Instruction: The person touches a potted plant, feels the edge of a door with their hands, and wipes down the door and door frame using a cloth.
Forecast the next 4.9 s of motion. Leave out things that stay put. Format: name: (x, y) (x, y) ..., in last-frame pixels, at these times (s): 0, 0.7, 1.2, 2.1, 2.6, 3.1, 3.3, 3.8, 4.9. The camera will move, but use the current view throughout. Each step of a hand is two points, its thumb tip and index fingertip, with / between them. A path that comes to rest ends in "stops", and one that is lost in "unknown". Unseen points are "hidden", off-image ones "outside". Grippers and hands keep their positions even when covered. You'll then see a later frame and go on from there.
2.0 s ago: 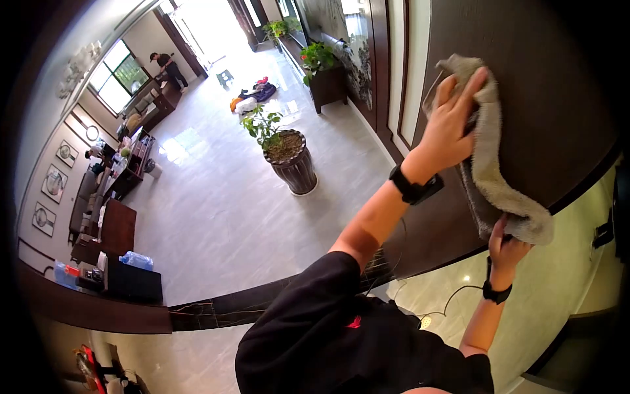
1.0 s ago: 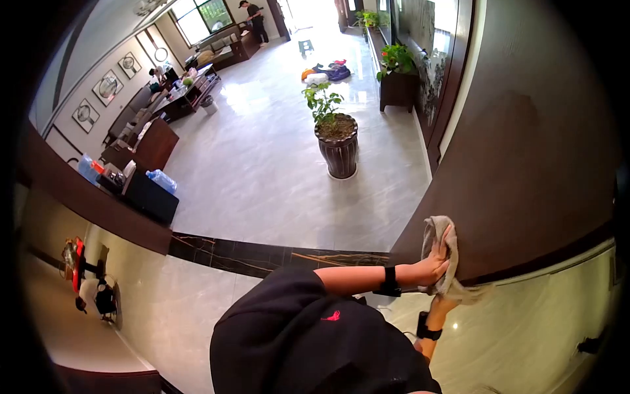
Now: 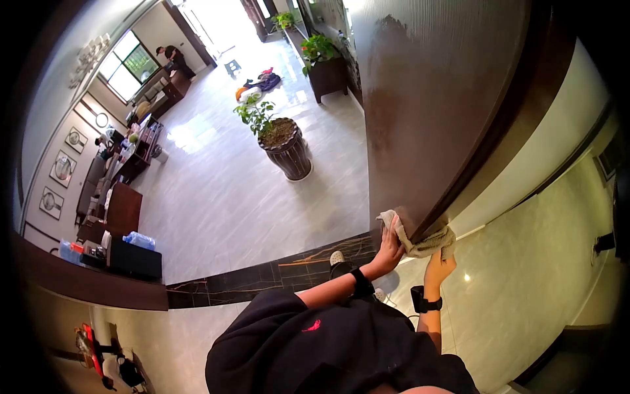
grey cleaning cloth: (417, 242) (418, 215) (405, 196) (384, 175) (372, 82) (384, 115) (371, 106) (445, 139) (406, 230)
left hand: (404, 240)/(395, 213) (422, 228)/(418, 193) (406, 203)/(401, 168) (384, 161)/(393, 161) (359, 80)/(364, 54) (359, 109)/(365, 87) (354, 108)/(358, 83) (420, 165)/(439, 123) (384, 226)/(394, 205)
right hand: (439, 242)/(442, 236) (443, 229)/(453, 220) (406, 223)/(426, 217) (364, 164)/(369, 152) (366, 113)/(379, 94) (377, 145)/(389, 134) (366, 132)/(378, 118) (464, 197)/(491, 203) (410, 238)/(430, 222)

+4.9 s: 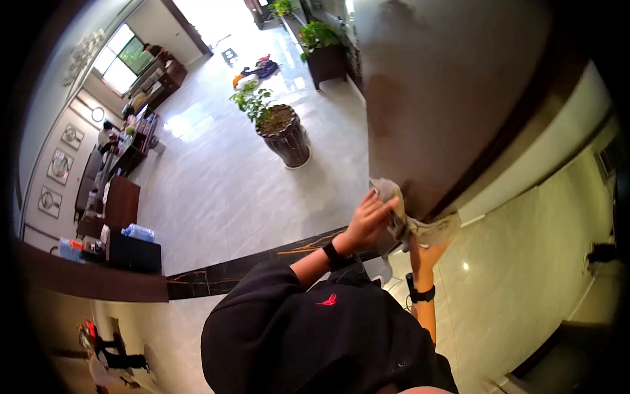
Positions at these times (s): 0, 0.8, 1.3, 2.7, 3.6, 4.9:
grey cleaning cloth: (408, 221) (415, 213) (414, 220) (449, 203) (448, 226) (443, 183)
left hand: (385, 217)/(396, 195) (407, 218)/(420, 197) (406, 217)/(412, 201) (426, 205)/(417, 178) (431, 225)/(427, 203) (456, 218)/(421, 197)
right hand: (411, 229)/(432, 213) (405, 220)/(418, 204) (397, 226)/(413, 213) (410, 215)/(431, 185) (411, 213)/(446, 189) (406, 211)/(421, 188)

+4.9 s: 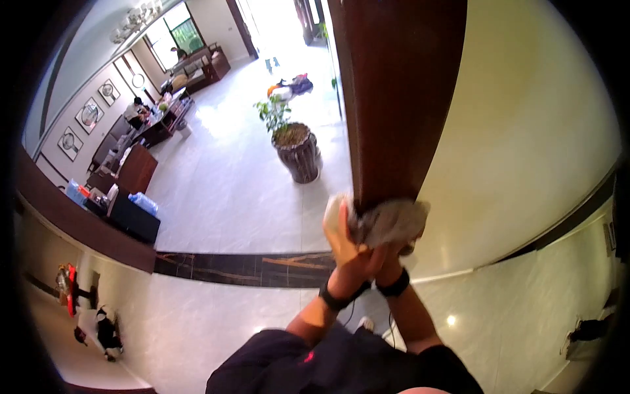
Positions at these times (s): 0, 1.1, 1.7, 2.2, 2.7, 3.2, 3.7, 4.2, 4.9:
grey cleaning cloth: (382, 221) (428, 327) (452, 338) (527, 285) (564, 218) (577, 188) (557, 213) (595, 182) (547, 268)
left hand: (378, 252)/(337, 221) (373, 303)/(378, 293) (427, 306)/(432, 294) (510, 263)/(517, 249) (565, 218)/(565, 201) (576, 190)/(584, 182) (557, 221)/(557, 215) (592, 185)/(596, 175) (539, 259)/(536, 245)
right hand: (351, 243)/(368, 224) (456, 361)/(448, 351) (495, 361)/(482, 372) (528, 309)/(538, 300) (562, 245)/(574, 233) (572, 195)/(574, 176) (556, 220)/(556, 208) (595, 184)/(598, 171) (549, 260)/(546, 254)

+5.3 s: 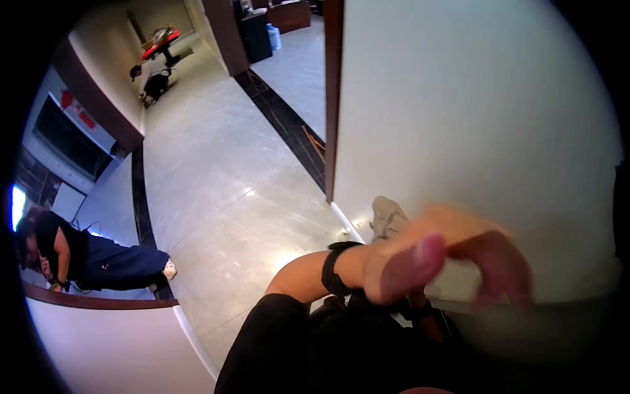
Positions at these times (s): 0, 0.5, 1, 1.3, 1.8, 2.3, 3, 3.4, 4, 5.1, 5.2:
grey cleaning cloth: (388, 217) (366, 152) (342, 119) (329, 102) (308, 78) (334, 46) (336, 78) (344, 56) (342, 110) (349, 101) (344, 102)
left hand: (456, 316)/(501, 331) (399, 13)/(449, 27) outside outside (307, 81)/(316, 81) (332, 28)/(342, 25) (336, 77)/(348, 70) (338, 57)/(347, 42) (339, 116)/(349, 109) (348, 105)/(350, 93) (346, 95)/(353, 91)
right hand: (417, 250)/(421, 240) (373, 165)/(377, 161) (355, 102)/(359, 99) (329, 75)/(336, 73) (307, 70)/(314, 63) (336, 59)/(356, 44) (330, 75)/(347, 70) (335, 56)/(372, 69) (333, 95)/(355, 100) (334, 90)/(349, 87) (333, 95)/(349, 93)

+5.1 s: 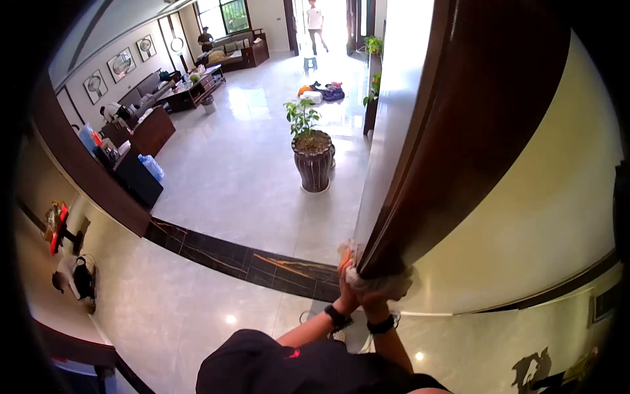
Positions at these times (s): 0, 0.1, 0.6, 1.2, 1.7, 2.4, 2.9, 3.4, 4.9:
grey cleaning cloth: (372, 281) (370, 286) (383, 264) (370, 283) (381, 261) (364, 286) (378, 261) (361, 299) (357, 280)
left hand: (366, 278)/(349, 257) (367, 278)/(356, 258) (361, 264)/(352, 238) (365, 290)/(352, 276) (358, 260)/(358, 238) (354, 281)/(354, 262) (354, 268)/(361, 238) (323, 271)/(329, 263) (353, 282)/(360, 267)
right hand: (349, 282)/(370, 271) (348, 285)/(369, 274) (367, 265)/(415, 251) (340, 282)/(376, 278) (357, 260)/(380, 250) (345, 282)/(363, 274) (362, 269)/(391, 255) (384, 304)/(392, 300) (348, 289)/(353, 274)

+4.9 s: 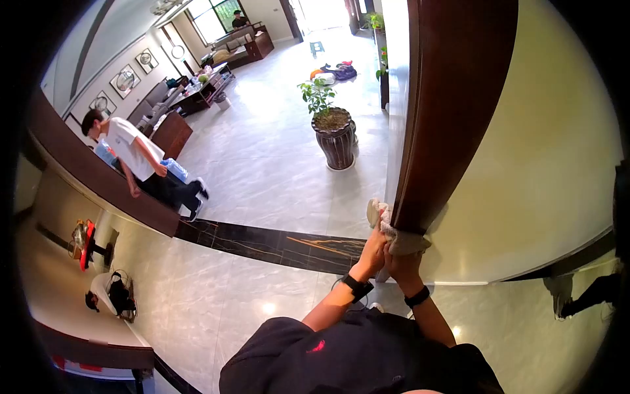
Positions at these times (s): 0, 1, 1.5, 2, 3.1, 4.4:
grey cleaning cloth: (396, 233) (409, 208) (403, 217) (418, 177) (393, 234) (495, 292)
left hand: (392, 235)/(397, 220) (401, 223)/(404, 187) (397, 231)/(402, 200) (403, 210)/(413, 168) (391, 256)/(393, 230) (495, 287)/(502, 280)
right hand: (387, 243)/(390, 226) (402, 232)/(408, 216) (389, 238)/(402, 227) (423, 211)/(454, 198) (396, 251)/(410, 239) (495, 322)/(505, 315)

